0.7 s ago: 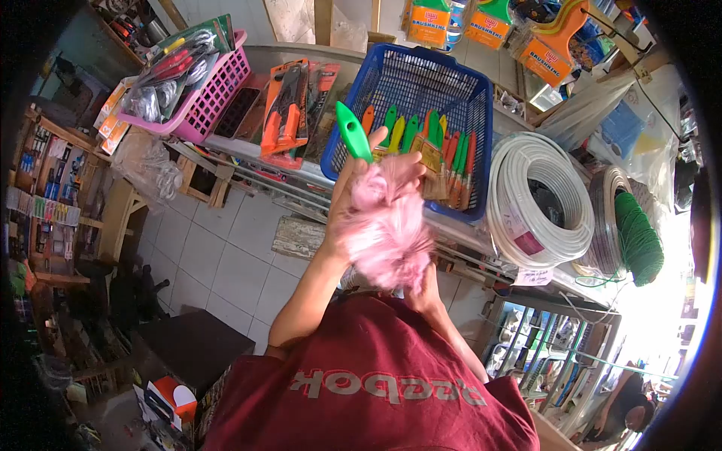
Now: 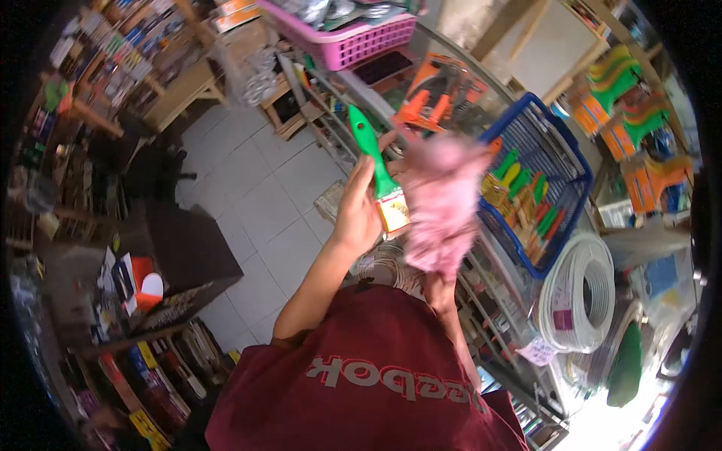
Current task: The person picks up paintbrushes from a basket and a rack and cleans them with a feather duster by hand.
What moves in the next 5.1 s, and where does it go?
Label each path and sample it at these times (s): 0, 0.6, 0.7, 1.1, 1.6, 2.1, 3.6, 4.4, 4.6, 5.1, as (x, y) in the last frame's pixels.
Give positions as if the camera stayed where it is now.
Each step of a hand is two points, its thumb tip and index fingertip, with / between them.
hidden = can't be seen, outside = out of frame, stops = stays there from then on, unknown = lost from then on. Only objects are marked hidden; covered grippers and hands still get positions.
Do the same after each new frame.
green-handled paintbrush: (379, 175) (279, 205) (276, 200) (285, 204) (287, 209) (308, 207) (315, 196) (254, 133) (238, 133) (246, 141)
pink feather duster: (441, 209) (387, 188) (341, 249) (380, 193) (388, 197) (391, 204) (418, 230) (346, 196) (326, 186) (320, 196)
left hand: (365, 156)/(394, 134) (254, 195)/(274, 169) (254, 196)/(271, 171) (261, 194)/(283, 174) (266, 201)/(289, 192) (286, 196)/(320, 192) (296, 183)/(319, 171) (246, 130)/(244, 131) (229, 132)/(227, 133) (245, 134)/(239, 131)
right hand: (430, 263)/(428, 250) (387, 251)/(387, 240) (390, 255)/(391, 243) (390, 253)/(393, 249) (389, 259)/(396, 251) (398, 255)/(404, 246) (400, 265)/(404, 253) (344, 226)/(349, 212) (347, 218)/(346, 213) (360, 218)/(366, 212)

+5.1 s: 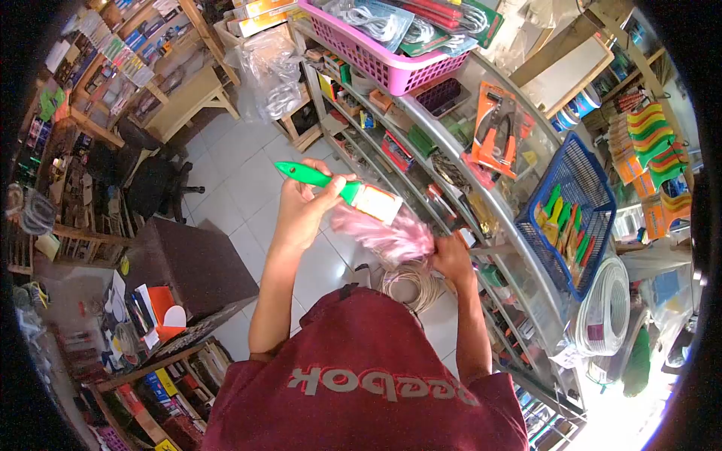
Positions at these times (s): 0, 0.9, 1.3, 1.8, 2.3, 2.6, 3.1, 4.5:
green-handled paintbrush: (342, 188) (291, 93) (275, 94) (311, 132) (362, 178) (373, 185) (368, 167) (384, 139)
pink feather duster: (386, 232) (423, 158) (369, 154) (407, 162) (443, 191) (455, 192) (421, 182) (385, 206)
left hand: (341, 180)/(329, 174) (284, 86)/(282, 86) (274, 88)/(273, 87) (310, 109)/(332, 124) (357, 187)/(375, 175) (372, 195)/(388, 179) (366, 182)/(378, 159) (377, 148)/(384, 143)
right hand: (431, 256)/(434, 248) (379, 196)/(389, 182) (360, 199)/(366, 190) (381, 203)/(380, 197) (438, 242)/(439, 234) (432, 235)/(434, 230) (427, 226)/(427, 225) (399, 239)/(403, 239)

